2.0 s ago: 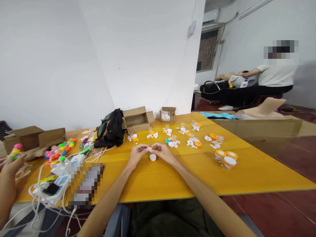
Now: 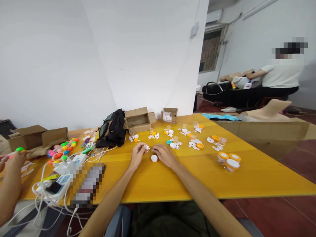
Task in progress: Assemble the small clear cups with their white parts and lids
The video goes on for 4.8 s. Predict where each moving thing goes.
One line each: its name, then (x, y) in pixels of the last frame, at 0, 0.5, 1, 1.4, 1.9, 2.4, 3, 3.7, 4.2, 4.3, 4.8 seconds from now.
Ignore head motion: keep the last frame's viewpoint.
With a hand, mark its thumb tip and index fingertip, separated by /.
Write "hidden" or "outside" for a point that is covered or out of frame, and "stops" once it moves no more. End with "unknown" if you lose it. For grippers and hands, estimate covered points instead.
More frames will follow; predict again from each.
left hand: (147, 145)/(147, 147) (151, 147)/(151, 150) (152, 148)/(152, 148) (152, 149)/(152, 147) stops
right hand: (153, 150)/(150, 153) (152, 148)/(150, 146) (151, 150)/(150, 149) stops

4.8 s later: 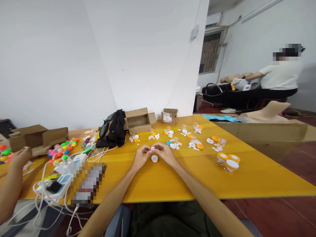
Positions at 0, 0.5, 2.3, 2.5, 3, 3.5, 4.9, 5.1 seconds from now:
small white plastic part: (152, 149) (151, 149) hidden (152, 150) (154, 149) (154, 150) (155, 155) (155, 156)
left hand: (154, 151)/(152, 151) (152, 149)/(150, 152) (153, 148)/(149, 151) (153, 149)/(150, 152) (154, 150)/(152, 153) (154, 152)/(153, 153) (156, 162)/(154, 159) (156, 162)/(154, 160)
right hand: (151, 150)/(151, 149) (151, 148)/(152, 148) (143, 151)/(149, 158) (152, 147)/(153, 147) (154, 149)/(155, 150) (154, 151)/(154, 150) (154, 155)/(153, 158) (154, 155)/(152, 158)

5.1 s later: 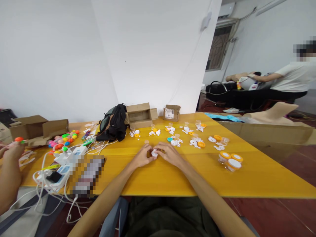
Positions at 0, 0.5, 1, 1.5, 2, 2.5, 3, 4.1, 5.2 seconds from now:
round white and orange lid: (155, 154) (155, 154) (155, 154) (154, 154) (155, 154) (154, 154) (154, 153) (153, 148) (154, 147)
left hand: (156, 157)/(153, 155) (156, 157)/(153, 156) (157, 157)/(153, 156) (156, 157)/(153, 156) (156, 157)/(153, 156) (156, 156)/(152, 156) (156, 156)/(152, 156) (156, 150)/(155, 146) (156, 151)/(156, 145)
right hand: (154, 151)/(152, 153) (153, 150)/(150, 153) (154, 150)/(150, 153) (154, 150)/(150, 153) (154, 150)/(152, 153) (153, 150)/(153, 153) (152, 150)/(154, 153) (154, 145)/(153, 147) (155, 143)/(152, 149)

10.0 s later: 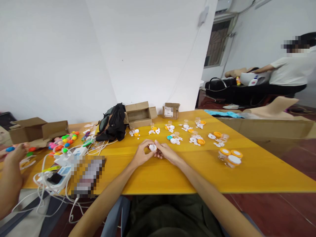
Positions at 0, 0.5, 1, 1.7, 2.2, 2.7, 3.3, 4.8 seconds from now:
small clear cup: hidden (146, 141) (155, 138) (153, 145) stops
left hand: (155, 151)/(157, 146) (154, 156)/(155, 153) (153, 152)/(155, 149) (154, 152)/(155, 148) (156, 153)/(154, 148) (155, 149)/(152, 144) stops
right hand: (153, 141)/(153, 154) (151, 143)/(143, 141) (153, 139)/(150, 137) (154, 146)/(148, 147) (154, 147)/(151, 148) stops

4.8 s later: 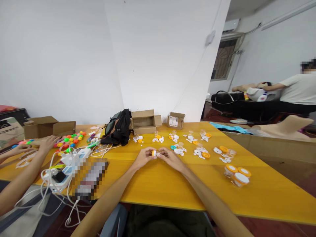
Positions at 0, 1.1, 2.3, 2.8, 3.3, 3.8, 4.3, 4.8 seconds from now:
right hand: (156, 155)/(157, 155) (158, 152)/(162, 161) (156, 155)/(158, 156) (156, 155)/(158, 155) (156, 155)/(158, 155) (156, 154)/(159, 156) (156, 153)/(159, 158) (156, 155)/(157, 153)

